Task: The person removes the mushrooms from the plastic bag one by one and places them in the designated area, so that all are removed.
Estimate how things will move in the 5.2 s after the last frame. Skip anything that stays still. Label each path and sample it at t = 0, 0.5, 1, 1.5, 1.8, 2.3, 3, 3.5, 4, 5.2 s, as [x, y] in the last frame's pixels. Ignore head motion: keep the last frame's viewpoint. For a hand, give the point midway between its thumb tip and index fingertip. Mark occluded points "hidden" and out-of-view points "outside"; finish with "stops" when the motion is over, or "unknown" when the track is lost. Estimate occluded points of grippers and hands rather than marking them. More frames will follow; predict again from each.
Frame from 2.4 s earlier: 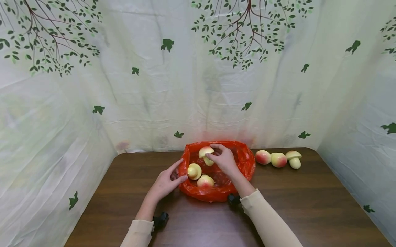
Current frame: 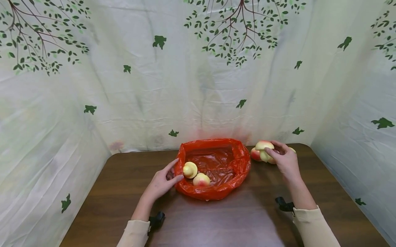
toy mushroom with pink-topped cap: [265, 150] [277, 154] [287, 161] [292, 164] [292, 167] [291, 168] [290, 170] stops
right hand: [262, 144] [275, 149] [285, 155] [289, 160] [289, 161] [288, 163] [287, 164] [290, 161] [284, 150] [233, 145]

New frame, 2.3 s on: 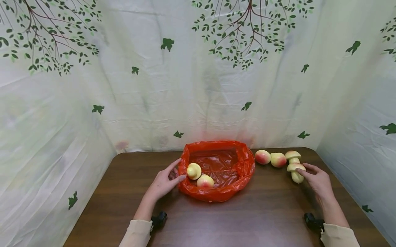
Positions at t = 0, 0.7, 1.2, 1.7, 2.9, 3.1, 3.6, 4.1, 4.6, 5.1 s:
right hand: [294, 167] [292, 167] [295, 165] [290, 154] [238, 147] [231, 149] [216, 159] [206, 167] [201, 175] [200, 179]

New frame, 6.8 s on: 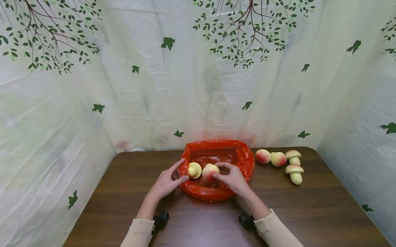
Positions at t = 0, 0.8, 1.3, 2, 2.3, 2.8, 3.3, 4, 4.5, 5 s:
round pink and yellow toy mushroom: [210, 173] [227, 162] [244, 159] [267, 163] [270, 166] [275, 170] [277, 171] stops
right hand: [208, 170] [225, 160] [242, 157] [265, 162] [268, 164] [272, 167] [274, 169] [276, 170] [277, 167] [273, 159]

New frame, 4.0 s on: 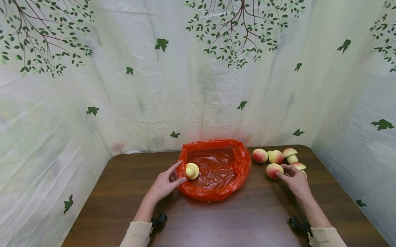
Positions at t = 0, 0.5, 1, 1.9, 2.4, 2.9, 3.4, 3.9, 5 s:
right hand: [272, 169] [272, 166] [268, 158] [241, 147] [223, 148] [205, 152] [194, 158] [189, 163] [186, 167]

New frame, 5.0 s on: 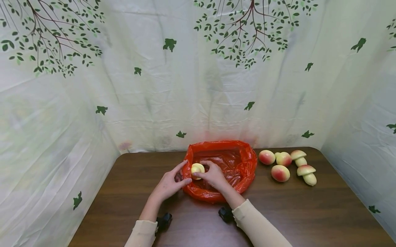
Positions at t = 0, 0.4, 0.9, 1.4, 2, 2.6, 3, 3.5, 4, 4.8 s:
pale yellow toy mushroom: [197, 171] [198, 169] [201, 166] [208, 163] [219, 160] [237, 157] [253, 158] [263, 164] [268, 165] [273, 170]
right hand: [192, 168] [192, 167] [195, 164] [202, 160] [214, 158] [232, 155] [247, 156] [257, 161] [264, 162] [268, 168]

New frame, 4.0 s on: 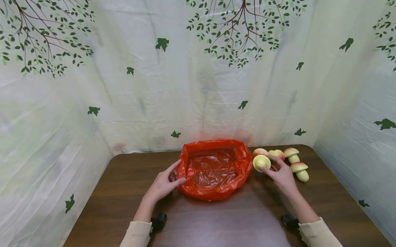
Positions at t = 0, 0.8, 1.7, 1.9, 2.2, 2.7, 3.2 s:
pale yellow toy mushroom: [262, 163] [266, 168] [265, 172] [265, 172] [266, 172] [258, 176] [258, 176]
right hand: [257, 161] [261, 166] [259, 171] [259, 171] [261, 170] stops

